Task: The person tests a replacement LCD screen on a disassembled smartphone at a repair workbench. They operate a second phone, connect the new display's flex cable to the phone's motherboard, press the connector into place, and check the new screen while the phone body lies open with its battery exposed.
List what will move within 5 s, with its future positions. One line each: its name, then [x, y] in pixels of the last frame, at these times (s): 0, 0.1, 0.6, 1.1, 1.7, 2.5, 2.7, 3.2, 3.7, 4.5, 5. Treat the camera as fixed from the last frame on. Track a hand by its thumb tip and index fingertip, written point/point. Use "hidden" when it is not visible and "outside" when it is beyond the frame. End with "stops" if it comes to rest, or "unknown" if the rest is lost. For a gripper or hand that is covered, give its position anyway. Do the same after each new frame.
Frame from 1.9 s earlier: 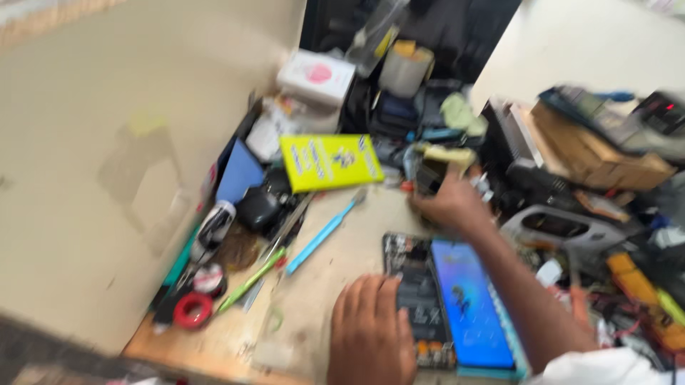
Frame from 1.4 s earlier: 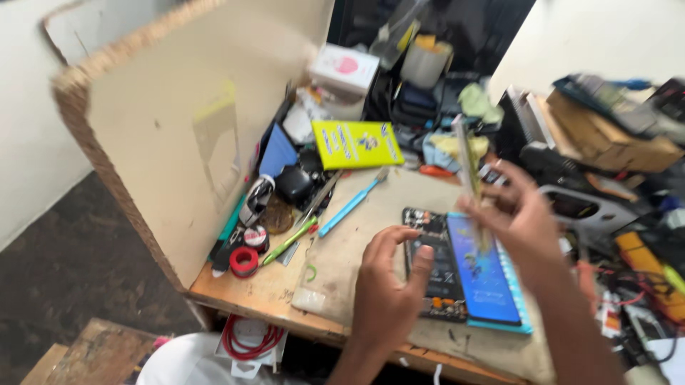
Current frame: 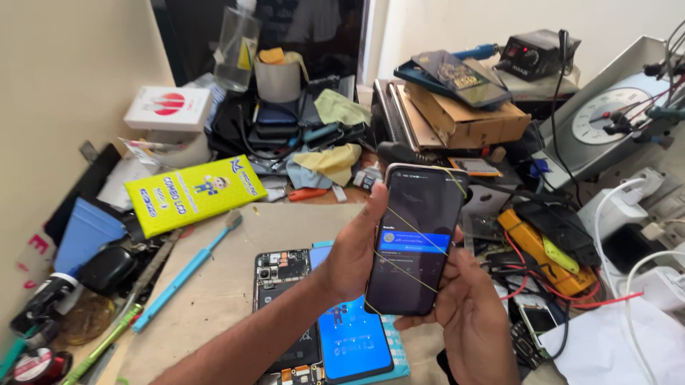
black smartphone with yellow rubber band: [415, 241] [422, 244] [423, 246] [422, 247] [401, 239] stops
left hand: [375, 185]/[446, 210] [384, 193]/[453, 220] [387, 196]/[456, 228] [386, 196]/[455, 231] [361, 172]/[430, 197] [356, 172]/[427, 197] [353, 174]/[421, 191] [355, 175]/[424, 194] [364, 180]/[430, 193] stops
right hand: [468, 254]/[423, 236] [467, 255]/[425, 241] [468, 253]/[428, 235] [466, 257]/[424, 245] [390, 323]/[398, 248] [431, 295]/[406, 247] [400, 298]/[404, 247] [401, 300]/[408, 245] [407, 298]/[411, 239] [428, 293]/[410, 244] [431, 293]/[413, 244]

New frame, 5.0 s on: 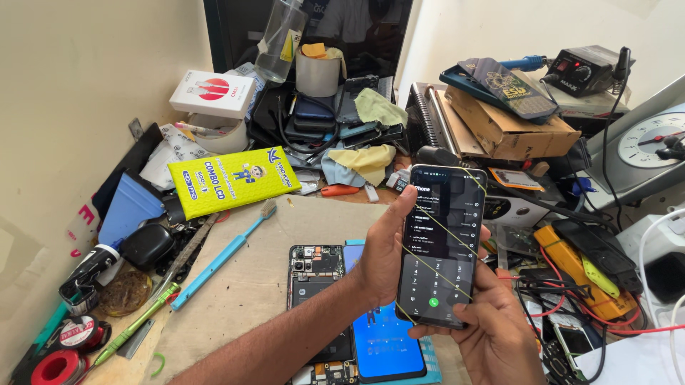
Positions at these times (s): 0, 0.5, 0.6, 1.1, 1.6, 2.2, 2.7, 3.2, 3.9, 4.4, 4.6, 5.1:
black smartphone with yellow rubber band: [441, 247] [444, 245] [444, 245] [446, 245] [467, 237] [514, 234] [511, 234] [506, 234] [361, 281] [223, 358] [205, 347] [211, 345]
left hand: [408, 185]/[473, 201] [410, 186]/[472, 207] [412, 186]/[470, 208] [414, 185]/[473, 207] [432, 189]/[475, 203] [367, 286]/[400, 210] [366, 284]/[397, 215] [361, 268]/[387, 207] [208, 342]/[235, 299] [174, 368]/[168, 300] outside/[152, 329] [318, 381]/[293, 336]
right hand: [463, 306]/[446, 253] [465, 307]/[443, 258] [467, 306]/[443, 260] [470, 303]/[447, 258] [504, 293]/[459, 235] [537, 279]/[503, 228] [528, 283]/[501, 229] [522, 282]/[499, 226] [405, 275]/[362, 264] [252, 376]/[235, 340] [223, 368]/[221, 323] [377, 330]/[377, 286]

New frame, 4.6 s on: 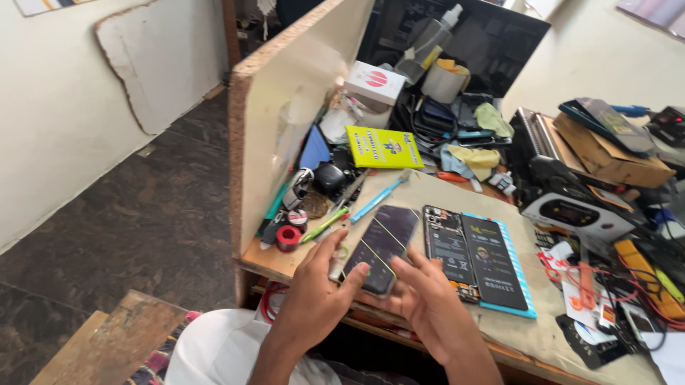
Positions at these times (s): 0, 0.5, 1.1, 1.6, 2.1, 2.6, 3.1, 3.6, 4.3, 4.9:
left hand: [364, 266]/[345, 228] [449, 293]/[433, 260] [447, 262]/[429, 226] [445, 259]/[427, 229] [447, 255]/[428, 228] [448, 257]/[418, 212] [447, 262]/[423, 226] [442, 280]/[419, 248] [453, 260]/[431, 233] [454, 255]/[432, 230]
right hand: [401, 260]/[383, 239] [495, 271]/[496, 243] [509, 290]/[514, 267] [504, 281]/[511, 259] [501, 277]/[513, 253] [498, 282]/[510, 257] [498, 299]/[511, 269] [522, 328]/[513, 322] [505, 331]/[505, 298] [477, 328]/[480, 301]

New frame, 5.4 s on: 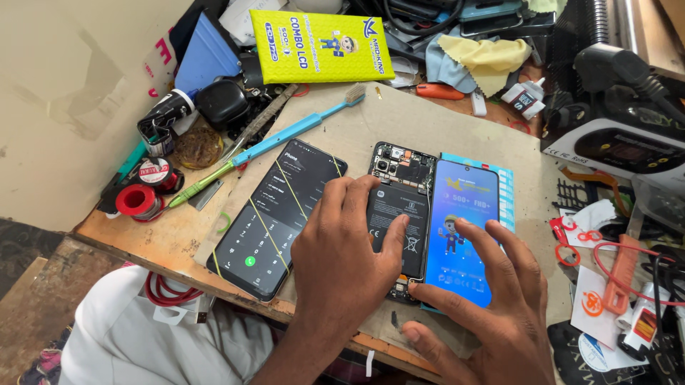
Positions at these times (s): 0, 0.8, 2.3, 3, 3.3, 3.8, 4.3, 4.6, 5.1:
left hand: [403, 223]/[373, 181] [401, 287]/[383, 230] [413, 308]/[418, 288] [420, 317]/[409, 299] stops
right hand: [404, 330]/[415, 294] [410, 322]/[416, 287] [539, 264]/[495, 257] [510, 305]/[464, 301] [549, 268]/[497, 259] [472, 290]/[504, 234] [495, 282]/[513, 229] [504, 284]/[517, 233] [475, 315]/[456, 299]

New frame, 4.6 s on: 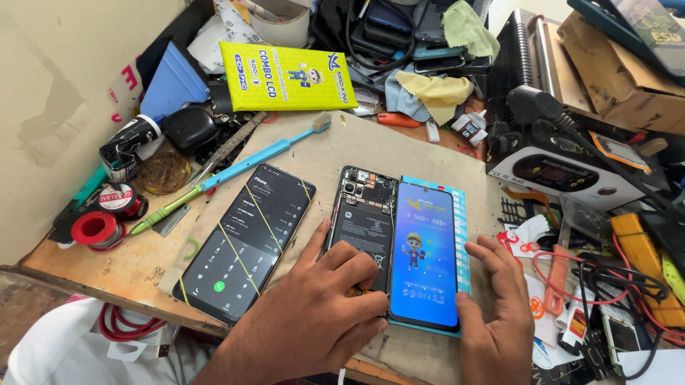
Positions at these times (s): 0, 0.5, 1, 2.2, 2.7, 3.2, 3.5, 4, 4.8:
left hand: [383, 331]/[373, 313] [385, 331]/[375, 313] [384, 331]/[374, 313] [380, 332]/[374, 313] [380, 321]/[374, 312] [378, 316]/[384, 302] [378, 311]/[370, 311] [381, 318]/[368, 301] [382, 322]/[364, 302]
right hand: [461, 295]/[469, 248] [436, 326]/[419, 312] [428, 304]/[421, 279] [469, 259]/[457, 232] [455, 258]/[446, 229] [477, 284]/[459, 249] [471, 274]/[454, 247] [469, 273]/[451, 246] [467, 272]/[449, 243]

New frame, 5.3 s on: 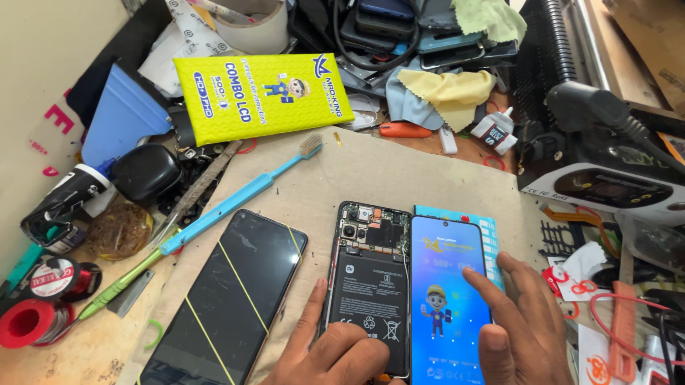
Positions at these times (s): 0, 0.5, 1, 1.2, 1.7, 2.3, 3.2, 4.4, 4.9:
left hand: [400, 380]/[376, 349] [387, 363]/[377, 348] [387, 365]/[376, 354] [387, 364]/[378, 350] [385, 366]/[376, 342] outside/[388, 366] [412, 384]/[411, 351] [394, 381]/[401, 379] outside/[394, 384]
right hand: [496, 330]/[473, 275] [493, 327]/[468, 275] [494, 324]/[468, 274] [491, 323]/[466, 274] [486, 329]/[466, 274] [496, 315]/[485, 265] [556, 244]/[521, 235] [544, 327]/[520, 295] [510, 339]/[495, 302]

